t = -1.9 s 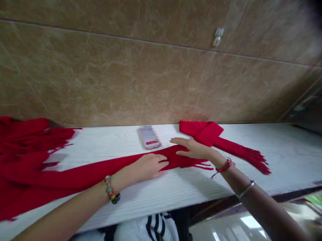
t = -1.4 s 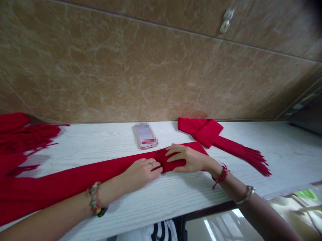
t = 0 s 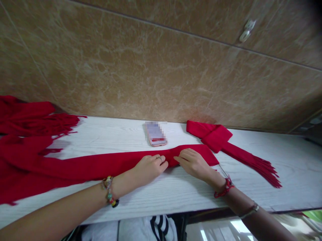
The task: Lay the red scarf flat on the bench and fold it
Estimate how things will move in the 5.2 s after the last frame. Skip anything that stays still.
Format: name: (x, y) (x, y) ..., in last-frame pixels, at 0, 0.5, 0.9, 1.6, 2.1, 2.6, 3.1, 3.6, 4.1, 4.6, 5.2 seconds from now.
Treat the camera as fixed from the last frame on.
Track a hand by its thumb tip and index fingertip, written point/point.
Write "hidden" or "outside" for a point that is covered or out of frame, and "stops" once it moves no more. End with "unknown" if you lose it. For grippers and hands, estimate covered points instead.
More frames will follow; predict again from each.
long red fringed scarf: (111, 164) (111, 162) (111, 162) (112, 160) (92, 164) (108, 165) (108, 166) (127, 165) (125, 165) (119, 167) (107, 169)
left hand: (160, 166)/(164, 165) (164, 183)/(173, 171) (166, 178)/(173, 166) (163, 177)/(171, 166) (151, 169)/(157, 154) (76, 176)/(93, 171) (42, 186)/(88, 174) (119, 183)/(131, 169) (111, 177)/(122, 164) (106, 173)/(117, 158) (73, 185)/(88, 166)
right hand: (177, 160)/(175, 163) (183, 156)/(176, 149) (187, 157)/(179, 147) (199, 150)/(192, 140) (171, 167)/(164, 153) (146, 174)/(138, 168) (149, 173)/(144, 170) (143, 183)/(133, 172) (149, 178)/(140, 166) (144, 175)/(137, 159) (130, 182)/(123, 165)

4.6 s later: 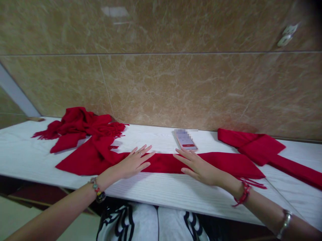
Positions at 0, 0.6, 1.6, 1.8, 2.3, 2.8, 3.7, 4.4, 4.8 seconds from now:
long red fringed scarf: (158, 163) (150, 163) (144, 160) (145, 161) (145, 160) (145, 161) (135, 162) (145, 164) (149, 162)
left hand: (149, 166)/(155, 156) (128, 170)/(136, 159) (91, 153)/(88, 141) (84, 153)/(88, 152) (101, 157)/(101, 142) unknown
right hand: (181, 172)/(173, 158) (169, 176)/(162, 161) (118, 174)/(115, 163) (119, 172)/(114, 164) (118, 171)/(119, 156) (119, 172)/(117, 160) (142, 179)/(137, 167) (148, 176)/(145, 161) (155, 176)/(154, 158)

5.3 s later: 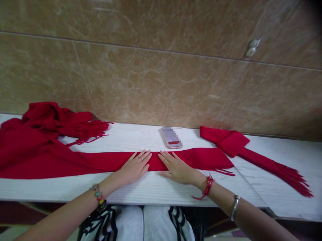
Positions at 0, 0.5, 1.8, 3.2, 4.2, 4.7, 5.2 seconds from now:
long red fringed scarf: (153, 161) (153, 160) (142, 158) (142, 163) (142, 157) (159, 136) (201, 146)
left hand: (149, 165)/(153, 155) (147, 165)/(150, 155) (172, 168)/(177, 160) (147, 156)/(146, 154) (149, 149)/(147, 151) (170, 128)/(169, 128) unknown
right hand: (159, 173)/(158, 155) (196, 166)/(193, 151) (207, 151)/(203, 144) (153, 171)/(143, 170) (153, 165)/(152, 168) (178, 142)/(176, 146) (241, 141)/(232, 142)

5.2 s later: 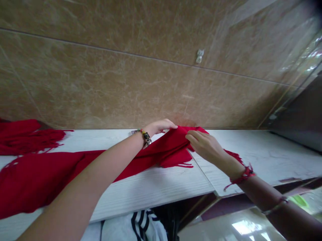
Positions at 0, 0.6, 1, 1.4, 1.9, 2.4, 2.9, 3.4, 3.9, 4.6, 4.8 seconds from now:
long red fringed scarf: (161, 147) (158, 152) (158, 153) (153, 142) (134, 161) (142, 167) (128, 164) (108, 160) (110, 162) (103, 159) (98, 159)
right hand: (191, 139)/(186, 140) (192, 149)/(185, 149) (190, 150)/(185, 148) (190, 149)/(182, 144) (195, 148)/(185, 142) (197, 153)/(186, 142) (184, 142)/(178, 131) (170, 162)/(165, 151) (177, 162)/(174, 149) (148, 166)/(142, 158) (148, 164)/(139, 160)

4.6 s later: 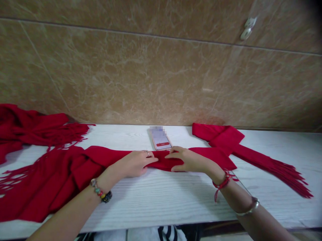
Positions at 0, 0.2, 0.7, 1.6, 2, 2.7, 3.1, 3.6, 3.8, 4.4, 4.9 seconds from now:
long red fringed scarf: (123, 156) (119, 156) (117, 156) (124, 155) (124, 156) (125, 157) (125, 157) (129, 161) (122, 161) (109, 163) (114, 163)
left hand: (147, 166)/(158, 161) (144, 162)/(156, 159) (147, 160)/(151, 158) (149, 161)/(153, 160) (148, 164)/(154, 165) (150, 177)/(165, 172) (154, 180)/(164, 172) (66, 182)/(56, 156) (54, 189)/(63, 166) (32, 169)/(41, 150) (56, 167)/(69, 163)
right hand: (171, 169)/(164, 158) (171, 167)/(161, 161) (180, 155)/(177, 157) (190, 160)/(185, 160) (184, 165)/(180, 165) (182, 176)/(173, 170) (175, 170)/(169, 164) (163, 176)/(159, 161) (130, 184)/(127, 163) (130, 184)/(125, 167) (138, 170)/(126, 169)

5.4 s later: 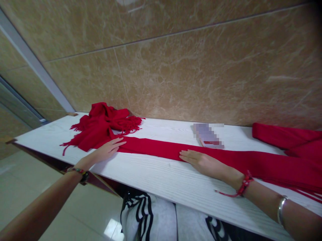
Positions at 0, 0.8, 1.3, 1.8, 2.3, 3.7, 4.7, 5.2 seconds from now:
long red fringed scarf: (164, 149) (165, 149) (168, 150) (175, 152) (181, 153) (185, 152) (187, 153) (188, 150)
left hand: (118, 148)/(125, 144) (138, 155)/(145, 149) (153, 146)/(158, 143) (168, 152)/(171, 147) (174, 155)/(177, 146) (175, 156)/(180, 151) (180, 161)/(185, 155) (171, 151)/(187, 150)
right hand: (190, 162)/(178, 159) (188, 166)/(177, 159) (187, 163)/(178, 152) (188, 160)/(179, 150) (204, 166)/(197, 153) (198, 167)/(193, 158) (203, 164)/(193, 160) (203, 161)/(200, 161)

